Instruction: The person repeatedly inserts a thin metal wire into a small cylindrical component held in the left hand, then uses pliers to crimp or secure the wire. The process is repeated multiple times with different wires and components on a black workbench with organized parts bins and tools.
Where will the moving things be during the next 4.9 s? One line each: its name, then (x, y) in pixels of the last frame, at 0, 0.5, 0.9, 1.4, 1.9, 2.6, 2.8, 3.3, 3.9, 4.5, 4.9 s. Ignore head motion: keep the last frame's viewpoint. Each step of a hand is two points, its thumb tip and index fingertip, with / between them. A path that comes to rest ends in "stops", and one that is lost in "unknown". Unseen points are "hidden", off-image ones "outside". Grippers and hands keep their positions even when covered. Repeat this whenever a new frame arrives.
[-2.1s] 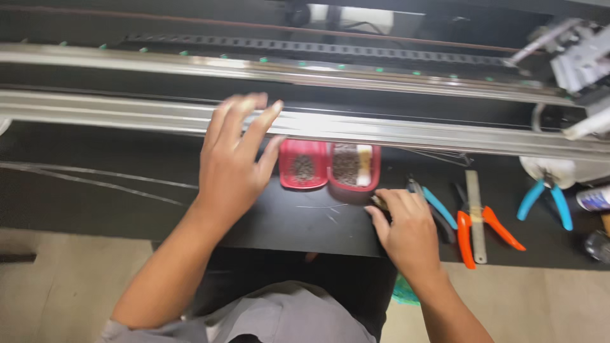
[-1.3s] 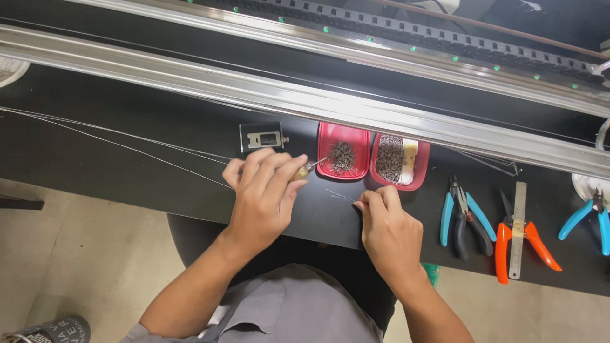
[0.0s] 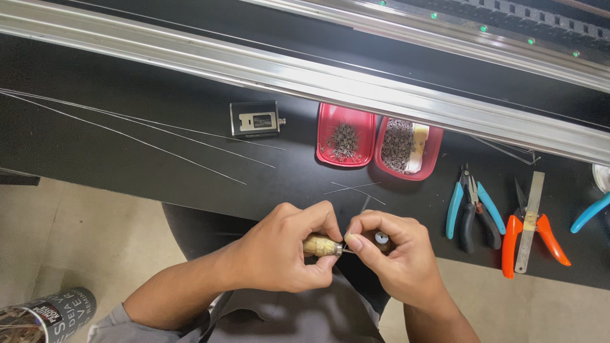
wooden-handled pin tool: (322, 247) (315, 241) (316, 242) (329, 258) (331, 258) (330, 255) (331, 257) (308, 182) (330, 204) (316, 201) (336, 204)
wooden winding tool with metal socket: (379, 239) (377, 235) (373, 247) (362, 259) (366, 256) (367, 253) (366, 253) hidden hidden (388, 233) (421, 236)
short thin metal wire: (358, 219) (355, 227) (353, 233) (350, 241) (350, 273) (349, 243) (348, 253) hidden hidden hidden hidden
short thin metal wire: (359, 191) (359, 191) (359, 191) (359, 191) (359, 191) (359, 191) (359, 191) (359, 191) (350, 192) (351, 196) (369, 202)
left hand: (329, 260)/(327, 245) (320, 254)/(329, 239) (318, 254)/(326, 245) (329, 268)/(343, 227) (332, 264)/(338, 262) (326, 264)/(326, 264) (328, 254)/(324, 252) (313, 196)/(337, 178) (318, 205)/(334, 187) (336, 202)/(336, 202) (312, 196)/(317, 210)
right hand: (351, 236)/(353, 243) (375, 244)/(375, 217) (374, 251)/(368, 237) (359, 260)/(358, 245) (374, 266)/(353, 236) (359, 258)/(370, 244) (383, 247)/(381, 269) (360, 206)/(363, 186) (364, 196)/(366, 194) (360, 217)/(360, 201) (392, 211)/(392, 208)

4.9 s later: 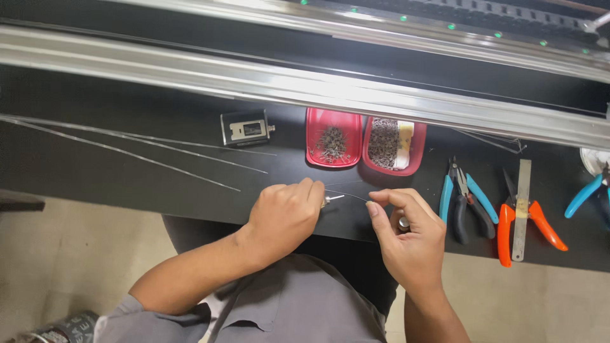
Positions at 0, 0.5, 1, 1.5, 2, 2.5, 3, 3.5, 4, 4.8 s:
wooden-handled pin tool: (324, 201) (329, 199) (304, 205) outside (304, 264) (308, 271) (308, 280) (289, 270) (302, 273) (313, 267)
wooden winding tool with metal socket: (403, 224) (407, 227) (408, 241) (410, 256) (412, 272) (376, 266) (361, 256) (340, 271) (335, 270) (349, 265)
short thin metal wire: (353, 195) (357, 196) (347, 195) (340, 226) (363, 252) (349, 241) (328, 245) (323, 270) (318, 298) (330, 266)
left hand: (300, 195)/(306, 208) (310, 189)/(312, 205) (303, 205)/(310, 198) outside (318, 273)/(311, 259) (316, 288)/(313, 266) (306, 286)/(320, 276) (289, 285)/(297, 272) (300, 287)/(318, 264) (313, 275)/(324, 265)
right hand: (375, 202)/(375, 199) (374, 208)/(375, 204) (365, 209)/(362, 200) (350, 245)/(357, 226) (378, 246)/(376, 250) (338, 261)/(341, 266) (331, 248)/(338, 268) (339, 281)/(342, 266) (345, 263)/(341, 274) (341, 268)/(345, 254)

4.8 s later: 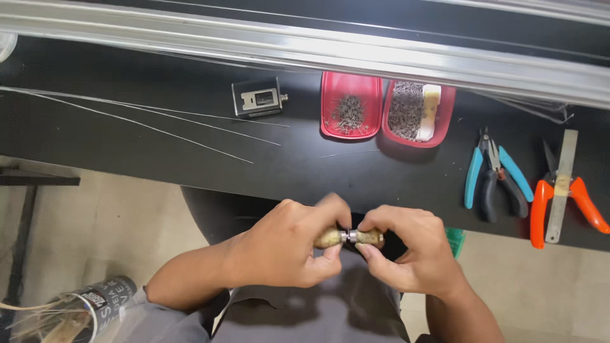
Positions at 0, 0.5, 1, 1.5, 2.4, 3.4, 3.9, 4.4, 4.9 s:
wooden-handled pin tool: (329, 238) (335, 236) (314, 158) (311, 186) (340, 230) (335, 235) (340, 233) (339, 231) (340, 224)
wooden winding tool with metal socket: (367, 237) (366, 231) hidden hidden (389, 214) (375, 237) (375, 229) (373, 226) (384, 220)
short thin metal wire: (346, 153) (346, 153) (348, 153) (352, 232) (360, 201) (348, 215) (362, 224) (358, 242) (353, 228)
left hand: (329, 247)/(341, 237) (331, 233)/(329, 229) (320, 170)/(340, 149) (318, 192)/(315, 181) (339, 240)/(345, 211) (340, 248)/(353, 212) (338, 239)/(339, 237) (335, 237)/(353, 225) (341, 229)/(337, 222)
right hand: (358, 241)/(363, 226) (380, 222)/(382, 242) (368, 182)/(359, 161) (353, 212)/(354, 202) (355, 211)/(364, 228) (365, 245)/(364, 226) (384, 223)/(365, 224) (385, 221)/(380, 241) (382, 218)/(384, 222)

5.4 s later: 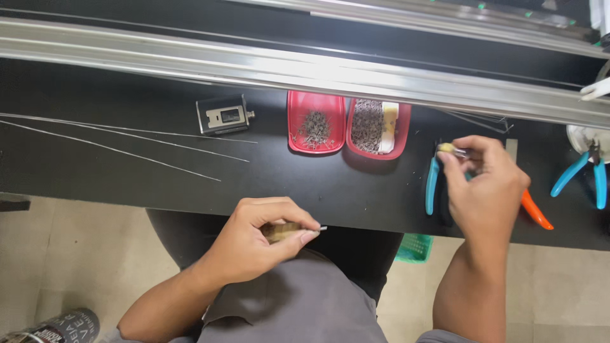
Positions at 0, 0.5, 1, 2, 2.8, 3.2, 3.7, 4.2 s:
wooden-handled pin tool: (284, 231) (285, 226) (284, 222) (298, 235) (290, 235) stops
wooden winding tool with metal socket: (452, 150) (441, 146) (432, 143) stops
black-handled pliers: (445, 205) (445, 205) (445, 205) (359, 243) (322, 235) (302, 234) (312, 235) (310, 233)
short thin metal wire: (317, 230) (316, 229) (315, 216) (329, 223) (317, 219) (316, 221) (322, 226) (321, 225)
left hand: (314, 235)/(318, 233) (313, 228)/(311, 231) (309, 222)/(310, 226) (315, 234)/(322, 221) (303, 234)/(310, 213) (301, 235)/(307, 213) (307, 237)/(315, 219) (307, 238)/(318, 223)
right hand: (448, 150)/(459, 141) (398, 158)/(395, 139) (471, 186)/(476, 176) (371, 250)/(357, 229) (340, 247)/(324, 229) (330, 243)/(315, 225) (338, 242)/(324, 243) (335, 244)/(319, 239)

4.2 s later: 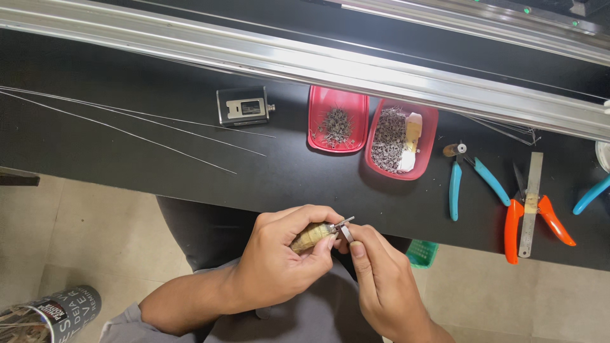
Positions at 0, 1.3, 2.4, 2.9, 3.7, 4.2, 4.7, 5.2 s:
wooden-handled pin tool: (314, 236) (305, 127) (303, 135) (305, 154) (309, 218) stops
black-handled pliers: (348, 238) (390, 240) (402, 244) (392, 158) (396, 208) (391, 204) (345, 222) (354, 223)
left hand: (327, 239)/(340, 224) (312, 129)/(312, 117) (319, 137)/(321, 136) (323, 150)/(330, 143) (332, 218)/(345, 209) (330, 221)/(351, 212) (328, 220)/(339, 205) (324, 219)/(336, 202)
right hand: (355, 246)/(337, 240) (389, 243)/(366, 242) (379, 238)/(369, 234) (351, 148)/(356, 130) (361, 202)/(362, 201) (351, 214)/(363, 205) (356, 232)/(339, 218) (358, 234)/(342, 223)

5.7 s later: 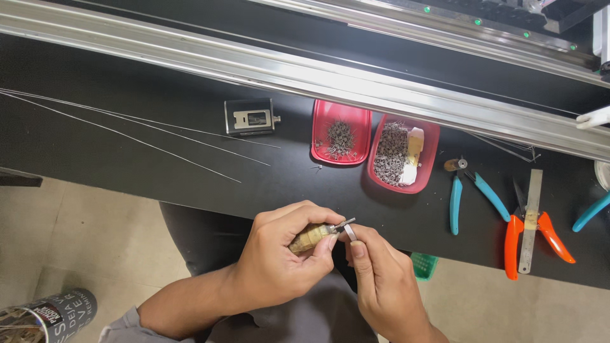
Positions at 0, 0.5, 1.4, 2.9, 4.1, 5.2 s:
wooden-handled pin tool: (313, 237) (314, 235) (316, 238) (312, 189) hidden (320, 241)
black-handled pliers: (352, 237) (354, 237) (349, 239) (399, 240) (404, 234) (366, 241)
left hand: (329, 237)/(338, 219) (325, 234)/(336, 215) (329, 240)/(342, 225) (339, 189)/(337, 182) (346, 243)/(362, 233) (336, 240)/(346, 223)
right hand: (357, 245)/(342, 236) (358, 246)/(343, 242) (355, 249)/(342, 248) (371, 238)/(367, 236) (368, 236)/(380, 226) (372, 247)/(355, 237)

